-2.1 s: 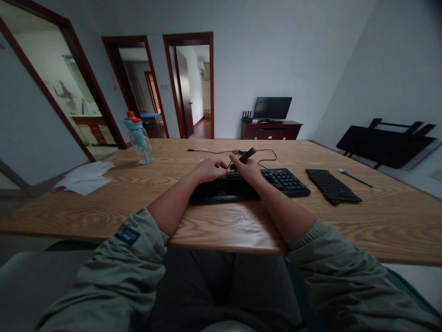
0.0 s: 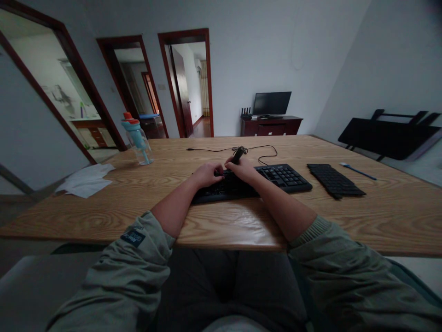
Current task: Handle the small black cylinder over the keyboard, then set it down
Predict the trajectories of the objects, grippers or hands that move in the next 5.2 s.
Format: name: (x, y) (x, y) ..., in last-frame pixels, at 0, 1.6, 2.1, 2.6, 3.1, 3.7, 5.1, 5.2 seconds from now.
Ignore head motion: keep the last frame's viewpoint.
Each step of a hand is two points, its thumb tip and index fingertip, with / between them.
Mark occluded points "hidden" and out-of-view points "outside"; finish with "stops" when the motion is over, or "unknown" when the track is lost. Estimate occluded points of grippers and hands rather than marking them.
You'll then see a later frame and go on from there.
black cylindrical keycap puller: (236, 157) (217, 153) (262, 147) (372, 154) (405, 175) hidden (361, 196) (360, 195)
right hand: (226, 164)/(227, 167) (214, 154)/(213, 159) (251, 143)/(250, 153) (330, 150)/(332, 163) (369, 169)/(371, 178) unknown

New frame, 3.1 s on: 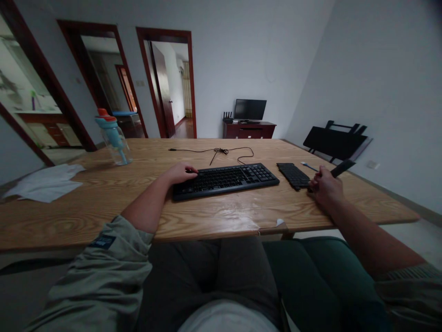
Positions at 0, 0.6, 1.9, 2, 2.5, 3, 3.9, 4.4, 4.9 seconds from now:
black cylindrical keycap puller: (338, 170) hidden (313, 188) (312, 186) (311, 186) (309, 185) (307, 185) (306, 185) (259, 142)

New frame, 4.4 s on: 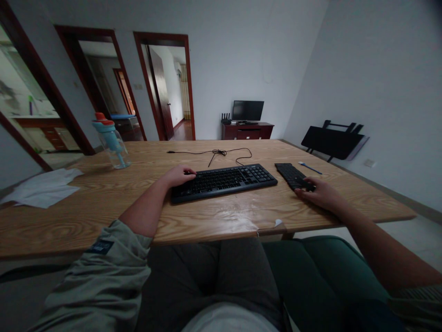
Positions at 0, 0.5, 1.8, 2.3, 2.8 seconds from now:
black cylindrical keycap puller: (305, 185) (257, 144) (212, 156) (211, 156) (208, 157)
right hand: (297, 190)/(301, 183) (251, 153)/(251, 155) (202, 160)/(206, 163) (201, 161)/(205, 164) (202, 166)/(204, 167)

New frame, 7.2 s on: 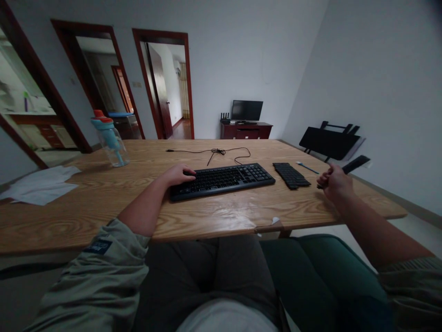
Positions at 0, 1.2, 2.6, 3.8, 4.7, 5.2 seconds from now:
black cylindrical keycap puller: (350, 167) (324, 171) (321, 186) (310, 185) stops
small black keycap: (320, 186) (305, 192) (311, 194) hidden hidden hidden
right hand: (328, 164)/(332, 172) (314, 177)/(311, 174) (314, 194)/(314, 191) (302, 190)/(303, 187) (302, 188)/(302, 184) (301, 189)/(302, 184)

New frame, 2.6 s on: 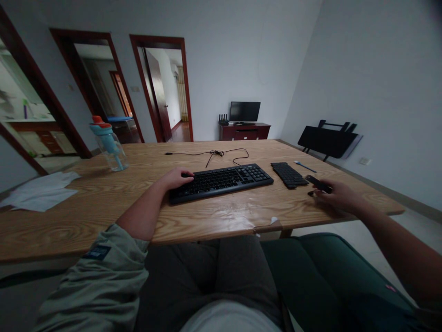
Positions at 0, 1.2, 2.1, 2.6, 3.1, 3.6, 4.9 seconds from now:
black cylindrical keycap puller: (319, 184) (308, 184) (308, 184) (307, 184) (304, 184) (303, 182) (307, 179)
right hand: (313, 193)/(312, 190) (301, 189)/(302, 186) (301, 188)/(300, 183) (300, 188)/(300, 183) (297, 188)/(299, 182) (296, 188)/(299, 183) (303, 185)/(303, 180)

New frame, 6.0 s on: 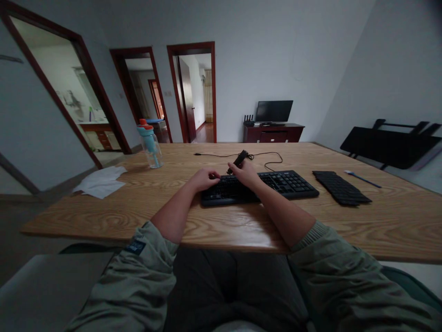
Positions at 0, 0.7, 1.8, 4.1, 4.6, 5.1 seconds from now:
black cylindrical keycap puller: (238, 160) (237, 161) (229, 159) (217, 155) (249, 152) (401, 153)
right hand: (228, 163)/(230, 169) (228, 166)/(229, 172) (222, 160)/(224, 164) (213, 159)/(213, 166) (238, 155)/(240, 159) (362, 155)/(369, 162)

